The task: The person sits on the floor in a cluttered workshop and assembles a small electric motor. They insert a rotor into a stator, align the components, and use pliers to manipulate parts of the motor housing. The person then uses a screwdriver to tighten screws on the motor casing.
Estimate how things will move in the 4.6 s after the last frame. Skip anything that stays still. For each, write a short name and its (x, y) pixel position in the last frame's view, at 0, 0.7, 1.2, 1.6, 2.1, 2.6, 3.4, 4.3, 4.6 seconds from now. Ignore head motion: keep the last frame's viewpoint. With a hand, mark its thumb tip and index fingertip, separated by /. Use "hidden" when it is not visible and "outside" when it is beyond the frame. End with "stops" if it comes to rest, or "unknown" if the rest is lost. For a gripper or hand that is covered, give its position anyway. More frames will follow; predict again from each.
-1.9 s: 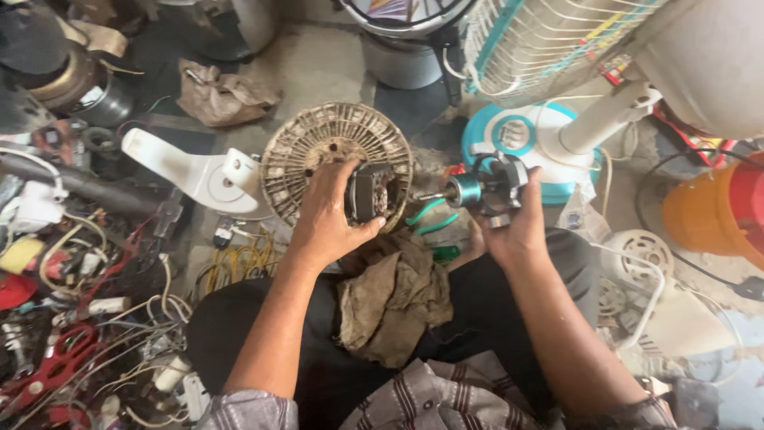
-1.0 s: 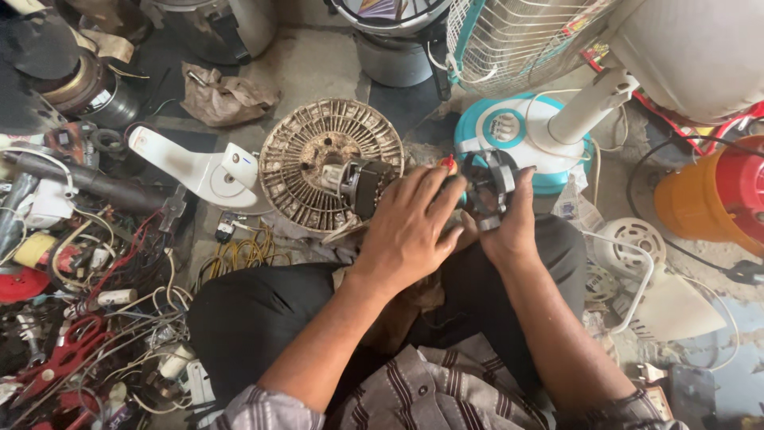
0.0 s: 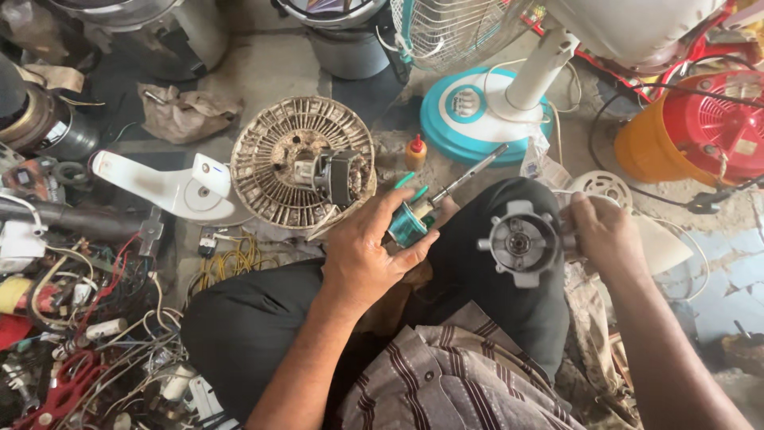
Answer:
teal rotor with steel shaft: (408, 225) (428, 247) (366, 237) (382, 250) (393, 252) (387, 252) (370, 253) (358, 247) (383, 267)
left hand: (434, 235)/(409, 190) (456, 265)/(433, 214) (399, 247)/(368, 204) (420, 257)/(385, 211) (420, 267)/(395, 215) (416, 263)/(387, 215) (406, 265)/(373, 217) (331, 236)/(363, 226) (367, 257)/(394, 249)
right hand: (578, 201)/(572, 214) (488, 234)/(484, 211) (595, 158)/(604, 161) (499, 187)/(492, 186) (435, 239)/(422, 213) (460, 216)/(451, 194) (542, 145)/(545, 154) (400, 248)/(389, 221) (403, 243)/(388, 227)

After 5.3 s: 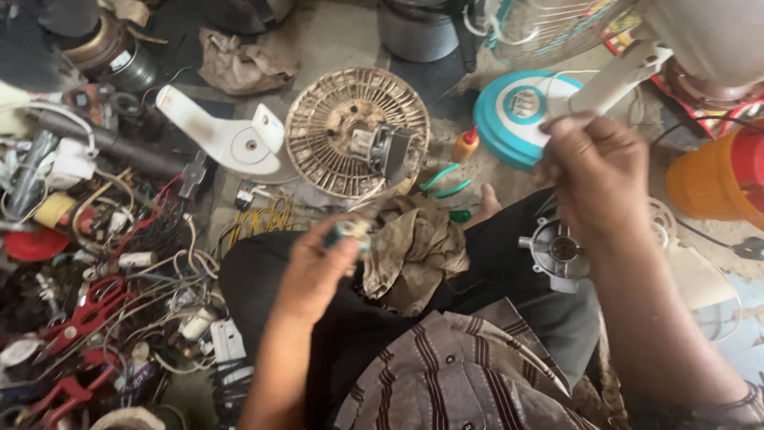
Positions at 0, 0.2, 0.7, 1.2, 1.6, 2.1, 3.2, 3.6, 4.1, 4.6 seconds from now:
teal rotor with steel shaft: (350, 236) (244, 259) (117, 353) (134, 329) (131, 339) (118, 349) (279, 254) (315, 261) (326, 245) (340, 244)
left hand: (352, 242)/(362, 223) (229, 253)/(252, 233) (92, 360)/(132, 318) (137, 336)/(153, 296) (130, 348)/(148, 309) (116, 356)/(135, 316) (238, 254)/(285, 222) (353, 272)/(324, 232) (358, 274)/(340, 221) (373, 274)/(351, 198)
right hand: (563, 127)/(556, 134) (385, 220)/(392, 220) (297, 277)/(276, 269) (307, 256)/(306, 247) (295, 272)/(284, 263) (258, 308)/(252, 302) (313, 257)/(311, 246) (441, 155)/(435, 134) (438, 184)/(427, 168) (407, 220)/(401, 199)

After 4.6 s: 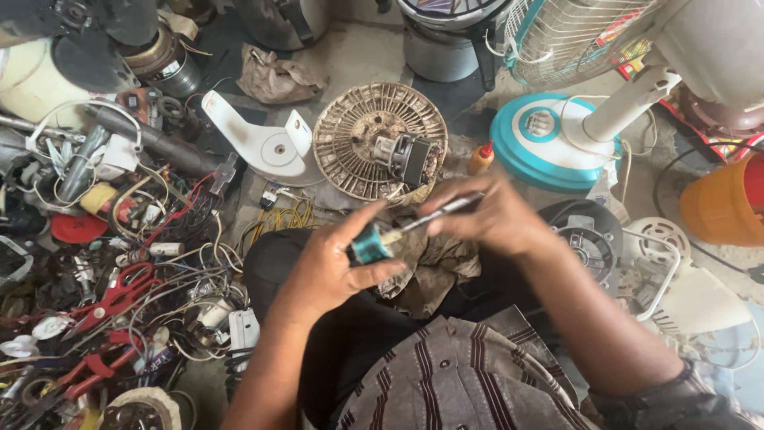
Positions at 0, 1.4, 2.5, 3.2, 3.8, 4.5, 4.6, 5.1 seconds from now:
dark motor stator with copper windings: (408, 159) (408, 159) (408, 159) (408, 159) (411, 156) (413, 159) (408, 159) (397, 187)
teal rotor with steel shaft: (371, 245) (522, 243) (449, 230) (456, 222) (498, 177) (492, 175) (493, 176) (481, 187)
silver motor end cover: (584, 250) (579, 232) (479, 232) (482, 227) (525, 182) (517, 179) (518, 180) (503, 183)
left hand: (402, 274)/(385, 202) (521, 268)/(528, 219) (461, 258)/(444, 218) (466, 224)/(447, 201) (428, 176)/(371, 128) (421, 172)/(395, 129) (415, 171)/(388, 135) (368, 196)/(374, 172)
right hand: (436, 226)/(430, 206) (575, 261)/(601, 223) (501, 258)/(491, 211) (514, 228)/(476, 206) (535, 195)/(519, 170) (529, 193)/(517, 170) (530, 194)/(519, 170) (520, 212)/(538, 158)

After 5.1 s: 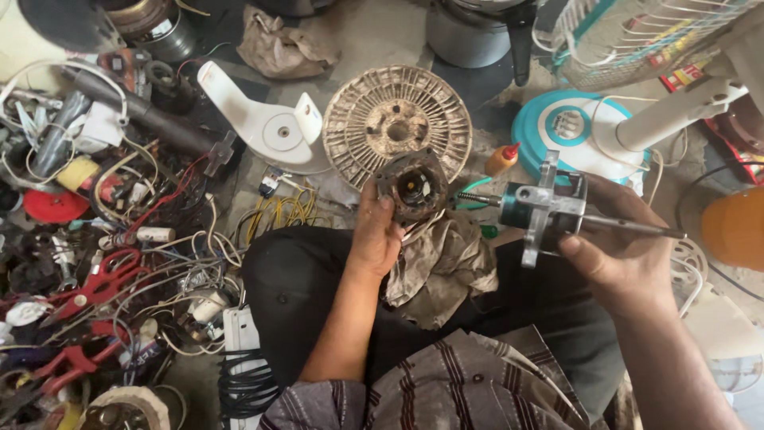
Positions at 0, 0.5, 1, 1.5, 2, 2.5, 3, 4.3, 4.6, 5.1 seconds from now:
dark motor stator with copper windings: (413, 188) (407, 183) (404, 187) (401, 188) (401, 190) (403, 187) (413, 186) (369, 149) (336, 162) (361, 158)
teal rotor with steel shaft: (518, 205) (423, 186) (395, 182) (403, 183) (395, 194) (403, 190) (400, 181) (481, 194) (439, 122) (386, 100)
silver motor end cover: (554, 210) (460, 182) (415, 179) (391, 185) (381, 195) (389, 191) (427, 177) (505, 196) (459, 119) (388, 106)
left hand: (386, 198)/(390, 169) (393, 194)/(384, 167) (396, 195)/(388, 169) (395, 198)/(387, 170) (391, 202)/(387, 173) (399, 198)/(388, 173) (388, 195)/(385, 171) (333, 151)/(356, 137) (297, 170)/(322, 147) (326, 164)/(330, 138)
right hand: (566, 242)/(583, 180) (483, 214)/(516, 137) (437, 207)/(458, 130) (423, 213)/(434, 133) (421, 217)/(422, 142) (421, 214)/(429, 141) (475, 205)/(496, 121) (525, 190)/(512, 178) (477, 111)/(470, 113) (448, 117)/(454, 110)

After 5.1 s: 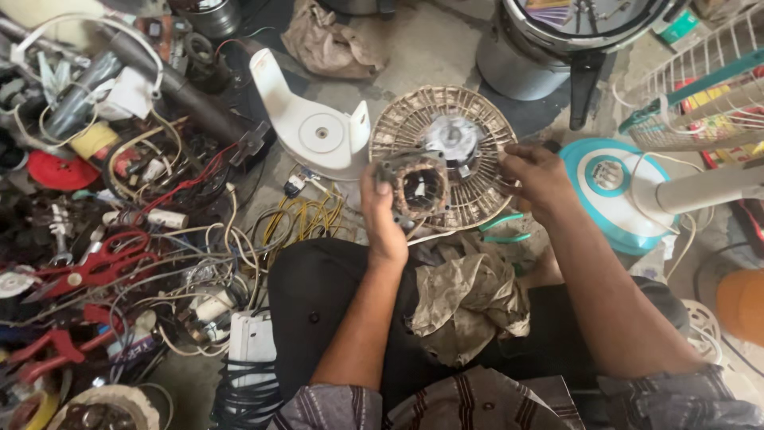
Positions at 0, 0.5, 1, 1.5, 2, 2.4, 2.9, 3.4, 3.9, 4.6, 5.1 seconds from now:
dark motor stator with copper windings: (417, 185) (398, 184) (405, 186) (423, 196) (414, 193) (414, 197) (417, 198) (412, 195) (410, 188) (400, 185) (410, 192)
green-handled long-nose pliers: (500, 228) (500, 228) (506, 264) (516, 322) (484, 284) (463, 253) (463, 254) (466, 251) (549, 282) (539, 283) (512, 359)
left hand: (385, 187)/(387, 158) (363, 187)/(370, 157) (365, 188)/(375, 161) (394, 202)/(391, 158) (380, 199)/(382, 157) (384, 201)/(385, 158) (385, 202)/(387, 158) (379, 199)/(379, 160) (382, 190)/(377, 163) (368, 185)/(366, 161) (381, 189)/(382, 171)
right hand: (504, 157)/(506, 149) (524, 240)/(518, 225) (510, 260)/(509, 243) (575, 382)/(538, 357) (536, 340)/(485, 326) (509, 289)/(460, 276) (510, 291)/(458, 284) (513, 284)/(483, 283) (584, 335)/(557, 329) (570, 318)/(540, 307) (485, 210)/(498, 192)

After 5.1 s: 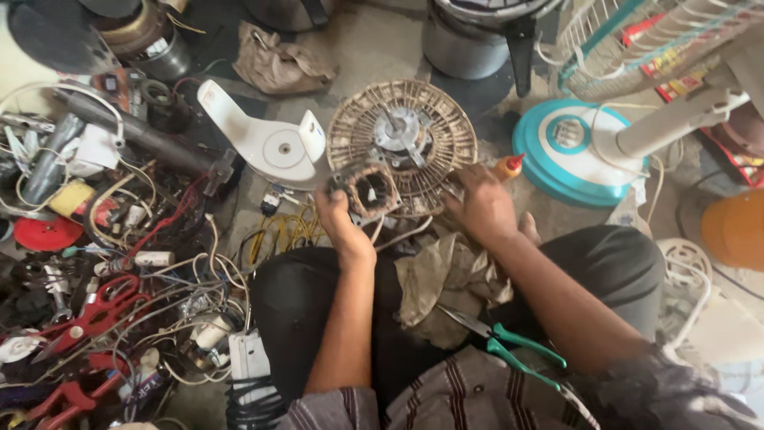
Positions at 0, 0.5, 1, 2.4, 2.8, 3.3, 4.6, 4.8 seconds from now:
dark motor stator with copper windings: (368, 191) (379, 188) (378, 191) (406, 156) (416, 151) stops
teal rotor with steel shaft: (396, 124) (396, 124) (386, 142) (503, 156) (508, 156) (485, 200) (487, 201) (441, 188)
silver motor end cover: (399, 130) (399, 130) (380, 145) (516, 164) (516, 165) (498, 206) (485, 203) (448, 190)
left hand: (338, 194)/(339, 176) (353, 187)/(341, 167) (352, 190)/(345, 171) (430, 170)/(384, 129) (445, 167)/(399, 120) (535, 232)/(493, 186) (510, 246)/(472, 178) (481, 230)/(426, 169)
right hand: (444, 194)/(453, 174) (434, 164)/(443, 159) (389, 127)/(384, 121) (531, 150)/(518, 137) (527, 151)/(519, 142) (517, 199)/(506, 190) (593, 205)/(591, 193) (574, 204)/(572, 193)

